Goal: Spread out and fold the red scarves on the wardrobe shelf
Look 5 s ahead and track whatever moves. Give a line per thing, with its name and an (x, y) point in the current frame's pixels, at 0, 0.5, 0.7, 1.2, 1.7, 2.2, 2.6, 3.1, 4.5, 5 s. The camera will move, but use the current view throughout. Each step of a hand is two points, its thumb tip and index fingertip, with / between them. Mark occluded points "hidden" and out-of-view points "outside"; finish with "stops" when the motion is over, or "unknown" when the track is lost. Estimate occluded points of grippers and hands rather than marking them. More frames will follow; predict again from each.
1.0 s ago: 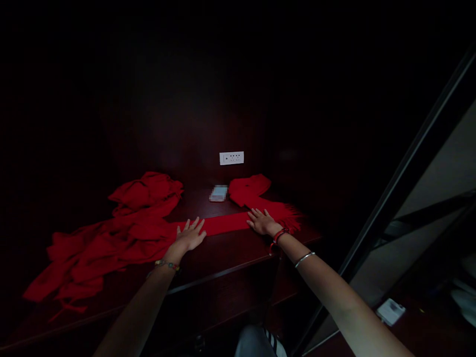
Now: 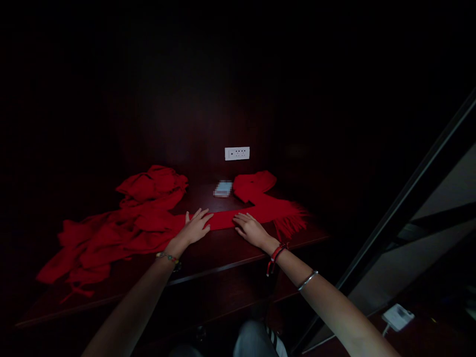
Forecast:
red fringed scarf: (219, 220) (221, 217) (221, 215) (223, 220) (229, 202) (268, 201) (227, 220) (226, 218) (198, 216) (191, 225)
left hand: (209, 225)/(213, 216) (209, 222)/(219, 222) (208, 220)/(218, 219) (230, 211)/(228, 213) (242, 187)/(245, 183) (282, 183)/(285, 181) (281, 200)/(285, 194) (275, 212)/(275, 202) (237, 217)/(237, 211) (161, 226)/(167, 214)
right hand: (236, 227)/(232, 219) (229, 226)/(230, 223) (232, 220)/(231, 220) (241, 222)/(239, 222) (254, 204)/(249, 193) (299, 199)/(291, 188) (298, 207)/(290, 201) (302, 212)/(294, 207) (277, 216)/(266, 209) (235, 227)/(232, 215)

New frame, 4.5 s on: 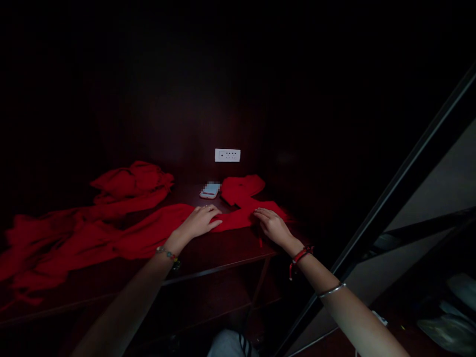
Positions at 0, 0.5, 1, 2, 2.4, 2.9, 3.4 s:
red fringed scarf: (178, 218) (171, 227) (166, 233) (178, 228) (177, 232) (176, 218) (181, 225)
left hand: (219, 221)/(220, 215) (136, 227)/(146, 214) (113, 234)/(129, 225) (177, 206)/(174, 204) (157, 227)/(158, 222) (146, 198)/(148, 202) (139, 209)/(144, 204)
right hand: (261, 221)/(251, 213) (218, 231)/(216, 219) (219, 235)/(216, 216) (231, 220)/(226, 216) (233, 216)/(229, 213) (239, 208)/(235, 206) (236, 212)/(232, 213)

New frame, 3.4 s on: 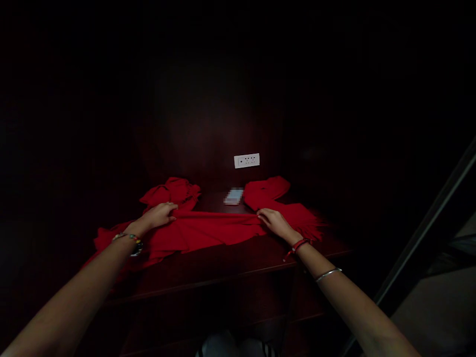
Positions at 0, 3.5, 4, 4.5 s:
red fringed scarf: (209, 230) (221, 220) (237, 231) (240, 220)
left hand: (175, 218)/(178, 213) (121, 205)/(123, 210) (211, 224)/(211, 216) (204, 211)/(208, 216)
right hand: (259, 216)/(256, 217) (300, 168)/(302, 170) (285, 186)/(288, 189) unknown

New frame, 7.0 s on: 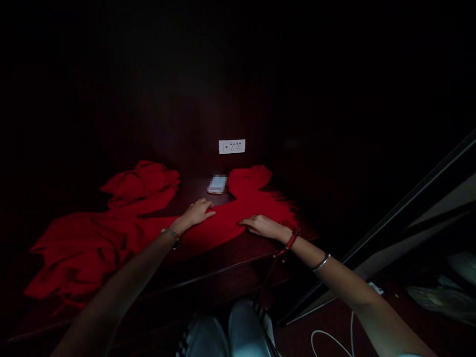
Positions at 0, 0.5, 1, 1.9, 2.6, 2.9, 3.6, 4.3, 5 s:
red fringed scarf: (210, 229) (223, 219) (208, 231) (210, 209) (207, 218) (203, 218) (230, 203) (206, 219) (202, 227)
left hand: (214, 217)/(213, 213) (220, 223)/(220, 223) (216, 214)/(215, 215) (230, 170)/(231, 170) (268, 186)/(268, 183) (267, 192)/(268, 185) (225, 210)/(229, 208) (228, 232)/(234, 232) (227, 242)/(234, 240)
right hand: (248, 228)/(239, 225) (244, 228)/(241, 221) (243, 228)/(239, 228) (269, 200)/(264, 197) (295, 209)/(291, 207) (292, 208)/(287, 205) (289, 199)/(285, 199) (298, 208)/(292, 206) (271, 224)/(263, 213)

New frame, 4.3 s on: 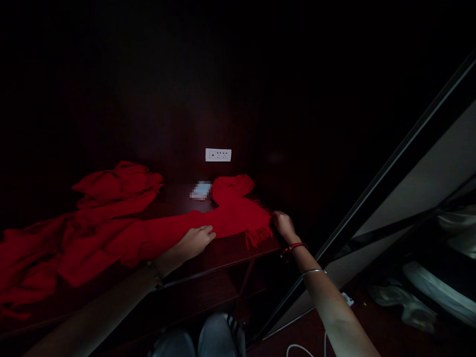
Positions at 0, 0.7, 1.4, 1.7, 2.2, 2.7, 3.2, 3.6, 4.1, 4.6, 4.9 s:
red fringed scarf: (186, 225) (180, 232) (185, 226) (179, 229) (177, 229) (177, 231) (168, 232) stops
left hand: (206, 238)/(212, 239) (204, 249)/(211, 247) (165, 242)/(177, 234) (162, 250)/(173, 245) (166, 244)/(170, 238) (164, 246)/(164, 243) (161, 245)/(162, 242) (160, 245)/(162, 242) (159, 247)/(156, 248) (162, 250)/(161, 246) (161, 246)/(162, 244)
right hand: (276, 217)/(271, 216) (249, 232)/(243, 221) (246, 225)/(240, 222) (237, 232)/(228, 229) (198, 244)/(194, 236) (201, 239)/(203, 241) (176, 245)/(175, 240) (175, 239)/(174, 242) (170, 245)/(171, 245) stops

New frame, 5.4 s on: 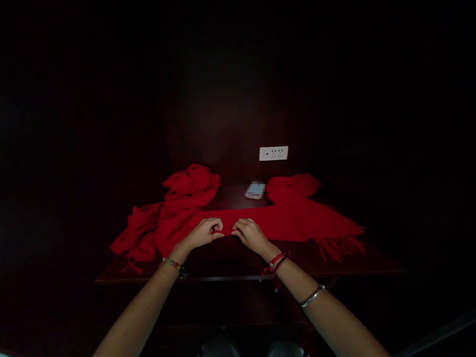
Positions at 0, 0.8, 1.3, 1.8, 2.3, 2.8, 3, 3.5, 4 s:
left hand: (223, 234)/(220, 233) (219, 232)/(220, 232) (218, 236)/(224, 240) (223, 231)/(233, 232) (225, 239)/(236, 232) (227, 230)/(234, 222) (221, 218)/(222, 212) (221, 242)/(223, 238) (215, 242)/(216, 243)
right hand: (232, 232)/(233, 233) (232, 233)/(231, 232) (235, 244)/(233, 246) (235, 245)/(234, 248) (241, 243)/(237, 247) (243, 244)/(238, 249) (242, 244)/(238, 250) (240, 236)/(239, 238) (236, 240)/(235, 242)

